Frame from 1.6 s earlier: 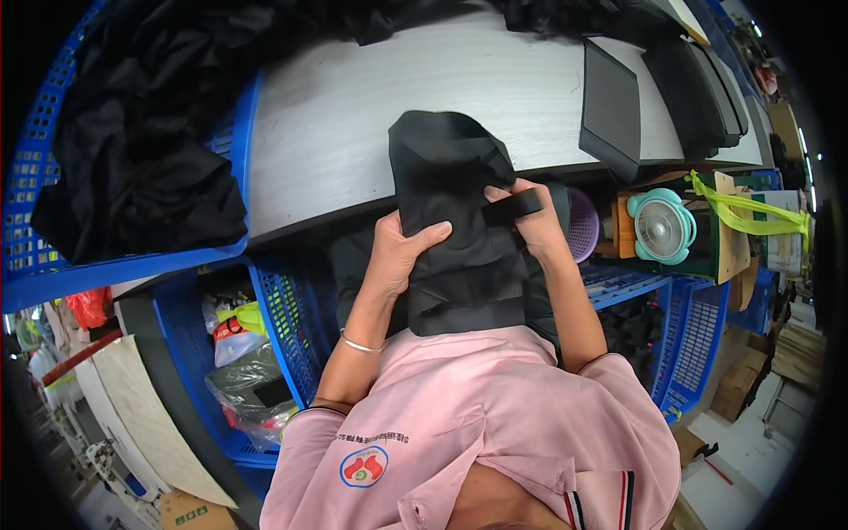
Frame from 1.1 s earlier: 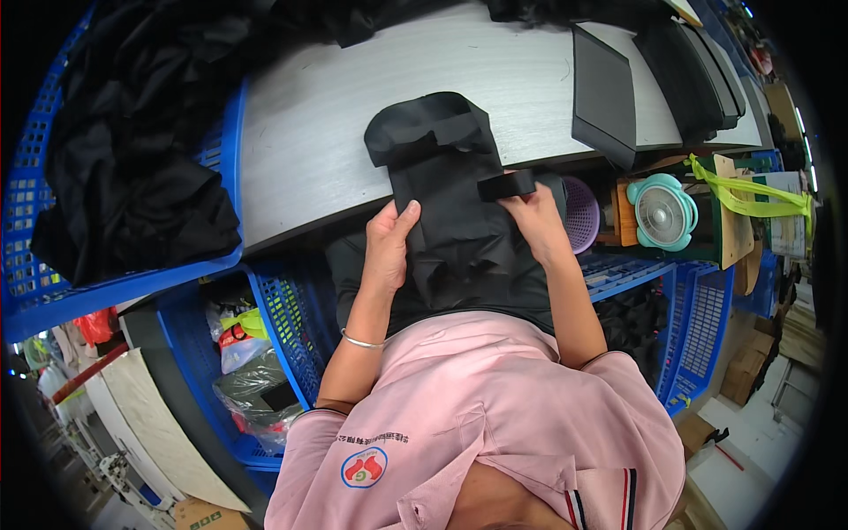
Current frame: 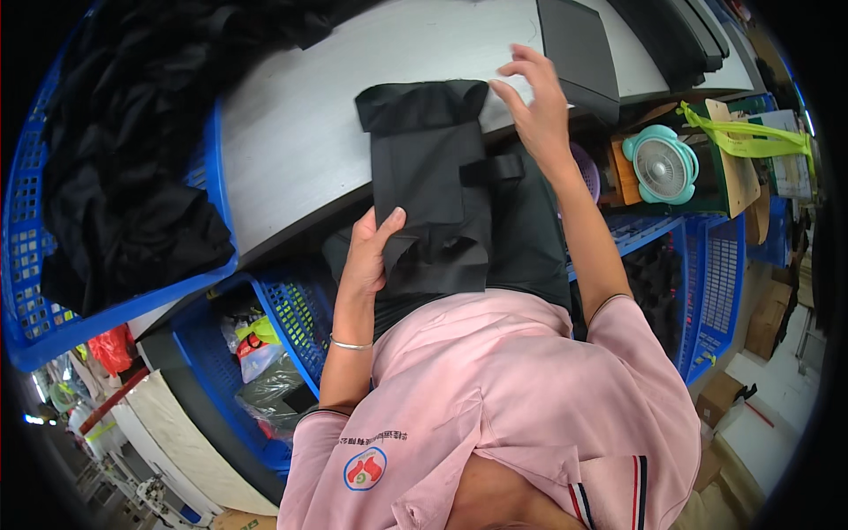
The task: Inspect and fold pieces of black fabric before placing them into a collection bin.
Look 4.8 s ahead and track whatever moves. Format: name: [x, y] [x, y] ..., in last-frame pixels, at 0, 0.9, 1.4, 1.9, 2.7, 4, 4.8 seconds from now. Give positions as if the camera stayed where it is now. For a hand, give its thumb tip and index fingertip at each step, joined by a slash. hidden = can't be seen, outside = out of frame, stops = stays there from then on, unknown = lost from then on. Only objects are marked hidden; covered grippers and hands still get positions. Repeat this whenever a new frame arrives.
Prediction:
black fabric pouch with strap: [428, 185] [507, 185] [670, 262] hidden hidden hidden hidden
black fabric pouch with strap: hidden hidden hidden hidden [417, 33] [393, 195] [470, 169]
left hand: [401, 212]/[409, 200] [469, 212]/[466, 188] [536, 259]/[535, 222] [471, 230]/[474, 214] [413, 133]/[388, 118] [510, 198]/[514, 178] [558, 269]/[569, 244]
right hand: [495, 83]/[507, 74] [566, 231]/[534, 209] [672, 297]/[663, 284] [612, 182]/[607, 174] [451, 110]/[438, 74] [460, 226]/[440, 208] [440, 128]/[429, 109]

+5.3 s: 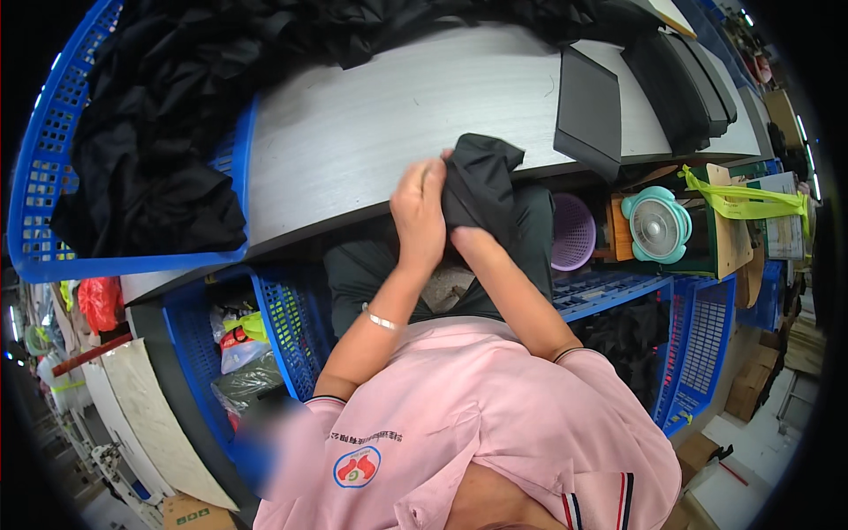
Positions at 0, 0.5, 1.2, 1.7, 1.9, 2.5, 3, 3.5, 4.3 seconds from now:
black fabric pouch with strap: [480, 183] [465, 176] [437, 230] [484, 275] [430, 263] [366, 246] [403, 222] [407, 195] [442, 93]
left hand: [436, 164]/[443, 169] [424, 136]/[421, 160] [410, 157]/[414, 164] [444, 255]/[460, 240] [508, 232]/[504, 160] [399, 189]/[374, 152] [431, 232]/[427, 193] [345, 205]/[369, 181] [415, 141]/[410, 111]
right hand: [441, 167]/[436, 168] [437, 222]/[434, 227] [447, 176]/[444, 185] [392, 232]/[392, 243] [390, 272]/[388, 278] [459, 230]/[446, 234] [482, 180]/[487, 156] [496, 217]/[499, 218] [462, 152]/[449, 136]

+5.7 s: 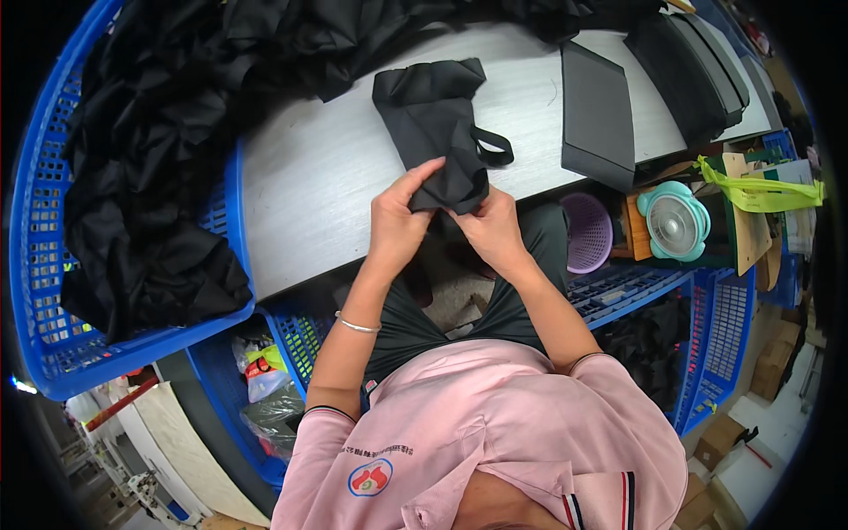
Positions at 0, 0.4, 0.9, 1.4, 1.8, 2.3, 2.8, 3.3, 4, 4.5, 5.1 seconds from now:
black fabric pouch with strap: [435, 132] [436, 129] [470, 129] [447, 152] [447, 152] [447, 152] [447, 152] [459, 125] [497, 208] [504, 225] [505, 234]
dark gray stiff insert panel: [598, 114] [598, 114] [599, 110] [622, 91] [467, 235] [435, 270] [490, 252] [491, 251] [490, 274] [502, 283] hidden
left hand: [432, 199]/[440, 167] [422, 186]/[429, 154] [442, 152]/[425, 112] [507, 252]/[504, 210] [434, 275]/[494, 241] [443, 259]/[455, 235] [504, 265]/[507, 247] [413, 191]/[422, 165] [460, 296]/[443, 246] [459, 288]/[478, 250] [466, 293]/[481, 262]
right hand: [451, 206]/[453, 190] [478, 208]/[480, 192] [566, 125]/[585, 121] [615, 145]/[616, 146] [509, 342]/[513, 345] [512, 316]/[519, 289] [516, 295]/[513, 264] [513, 262]/[513, 235] [509, 214]/[510, 189] [531, 221]/[520, 201] [541, 215]/[524, 195]

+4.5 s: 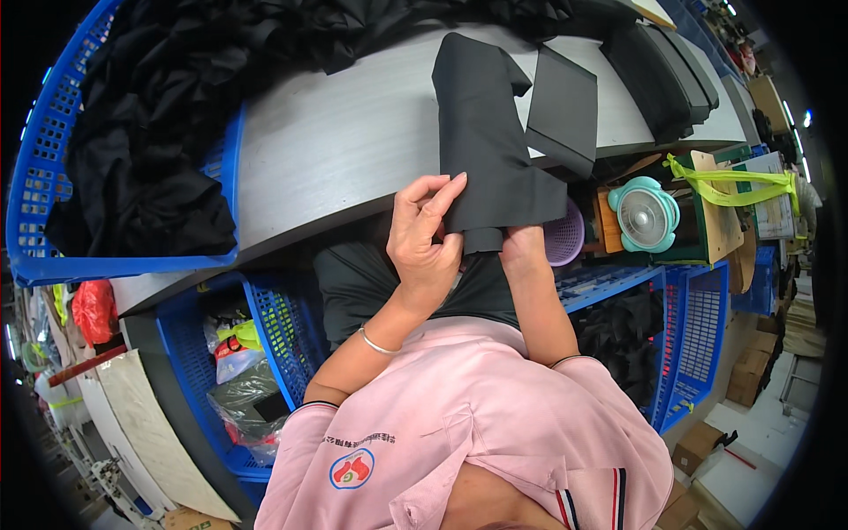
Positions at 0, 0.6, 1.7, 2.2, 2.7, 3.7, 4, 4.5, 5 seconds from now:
black fabric pouch with strap: [488, 139] [488, 151] [453, 120] [458, 123] [443, 118] [394, 186] [412, 227] [409, 238] [406, 235]
dark gray stiff insert panel: [481, 236] hidden hidden hidden hidden hidden [425, 177] [419, 187] [416, 188]
left hand: [443, 226]/[463, 178] [449, 234]/[465, 193] [412, 216]/[408, 179] [417, 208]/[429, 199] [442, 214]/[448, 225] [378, 201]/[389, 193] [384, 222]/[409, 221] [412, 227]/[417, 221] [398, 232]/[404, 222]
right hand: [508, 175]/[498, 162] [518, 172]/[502, 160] [452, 167]/[461, 146] [435, 192]/[437, 187] [423, 204]/[425, 194] [475, 221]/[473, 216] [461, 206]/[456, 204] [453, 214]/[452, 207] [457, 230]/[449, 215]

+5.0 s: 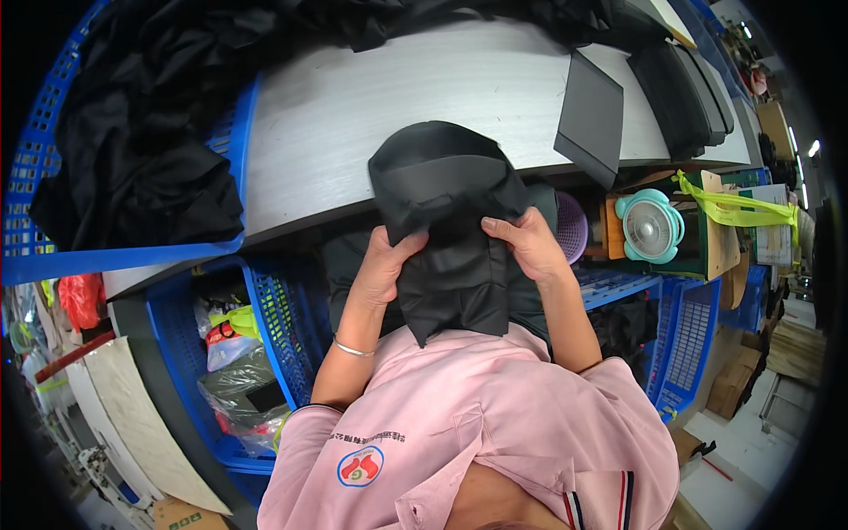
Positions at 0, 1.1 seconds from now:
black fabric pouch with strap: [448, 238] [466, 220]
left hand: [423, 229]/[428, 217] [430, 201]/[430, 187]
right hand: [484, 231]/[475, 214] [508, 294]/[498, 282]

